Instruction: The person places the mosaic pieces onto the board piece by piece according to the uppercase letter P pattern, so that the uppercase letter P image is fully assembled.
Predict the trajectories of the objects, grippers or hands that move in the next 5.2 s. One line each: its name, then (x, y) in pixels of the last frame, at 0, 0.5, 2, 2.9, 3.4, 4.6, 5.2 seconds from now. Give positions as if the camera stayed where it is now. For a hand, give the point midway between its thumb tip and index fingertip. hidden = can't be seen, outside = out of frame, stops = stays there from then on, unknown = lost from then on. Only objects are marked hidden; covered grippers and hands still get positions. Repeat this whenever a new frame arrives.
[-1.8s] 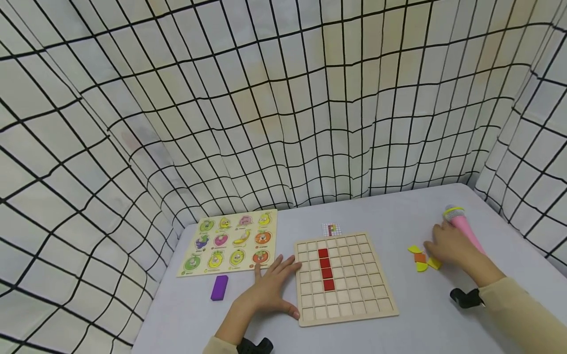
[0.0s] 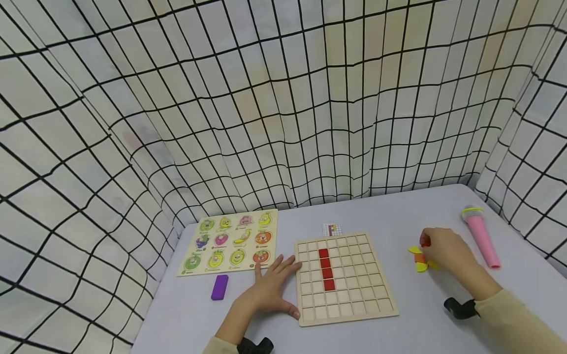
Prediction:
red square tile: (425, 242) (405, 245) (330, 291) (331, 298) stops
orange square tile: (419, 259) (419, 259) (419, 259) (419, 259) (419, 259) (401, 266) (369, 255)
right hand: (412, 248) (387, 252) (320, 286) (320, 297) (342, 285) (386, 265) (355, 256)

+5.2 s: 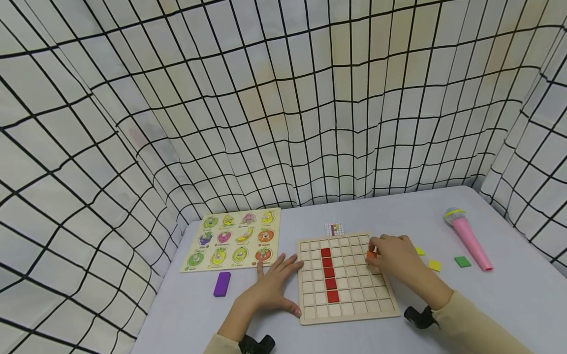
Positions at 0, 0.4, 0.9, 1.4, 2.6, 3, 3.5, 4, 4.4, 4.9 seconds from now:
orange square tile: (371, 256) (355, 253) (339, 248) (336, 246) (336, 251) stops
green square tile: (462, 262) (462, 262) (462, 262) (462, 262) (462, 262) (462, 262) (465, 268) (467, 274) (440, 263) (382, 258)
right hand: (357, 256) (342, 253) (324, 250) (323, 253) (332, 254) (366, 248) (433, 261) (447, 276) (422, 265) (369, 262)

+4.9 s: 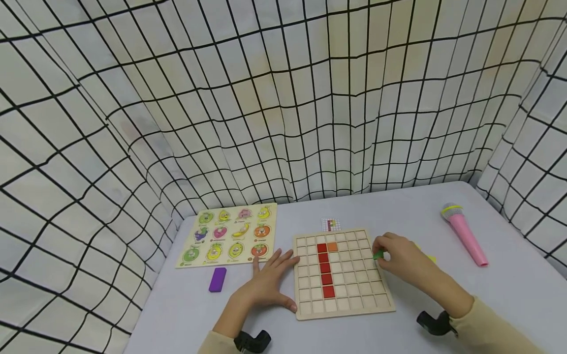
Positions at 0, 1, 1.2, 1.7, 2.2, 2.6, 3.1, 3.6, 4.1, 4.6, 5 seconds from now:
green square tile: (378, 255) (334, 269) stops
yellow square tile: (432, 259) (432, 259) (432, 259) (432, 259) (432, 260) (432, 261) (428, 258) (387, 252) (353, 250) (345, 254) (343, 256)
right hand: (365, 258) (325, 268) (325, 268) (341, 263) (386, 257) (415, 259) (417, 257) (378, 251) (346, 248) (335, 250) (337, 259)

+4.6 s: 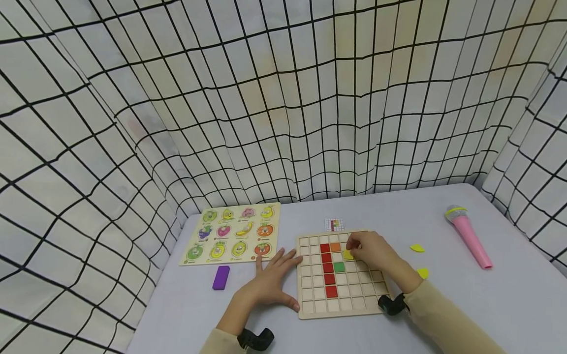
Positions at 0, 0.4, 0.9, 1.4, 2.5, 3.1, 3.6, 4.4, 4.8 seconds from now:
yellow quarter-circle tile: (423, 272) (423, 272) (424, 275) (425, 278) (385, 264) (352, 268) (352, 267) stops
right hand: (338, 250) (340, 259) (367, 262) (412, 277) (374, 263) (340, 261) (339, 268) (342, 259) (385, 246)

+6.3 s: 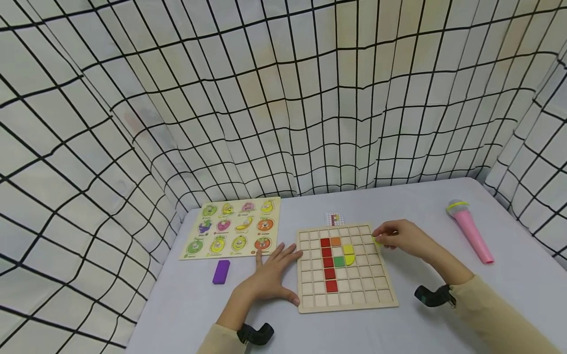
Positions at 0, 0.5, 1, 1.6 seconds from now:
yellow quarter-circle tile: (377, 241) (356, 241) (346, 240) (345, 240)
right hand: (361, 237) (343, 237) (332, 235) (333, 237)

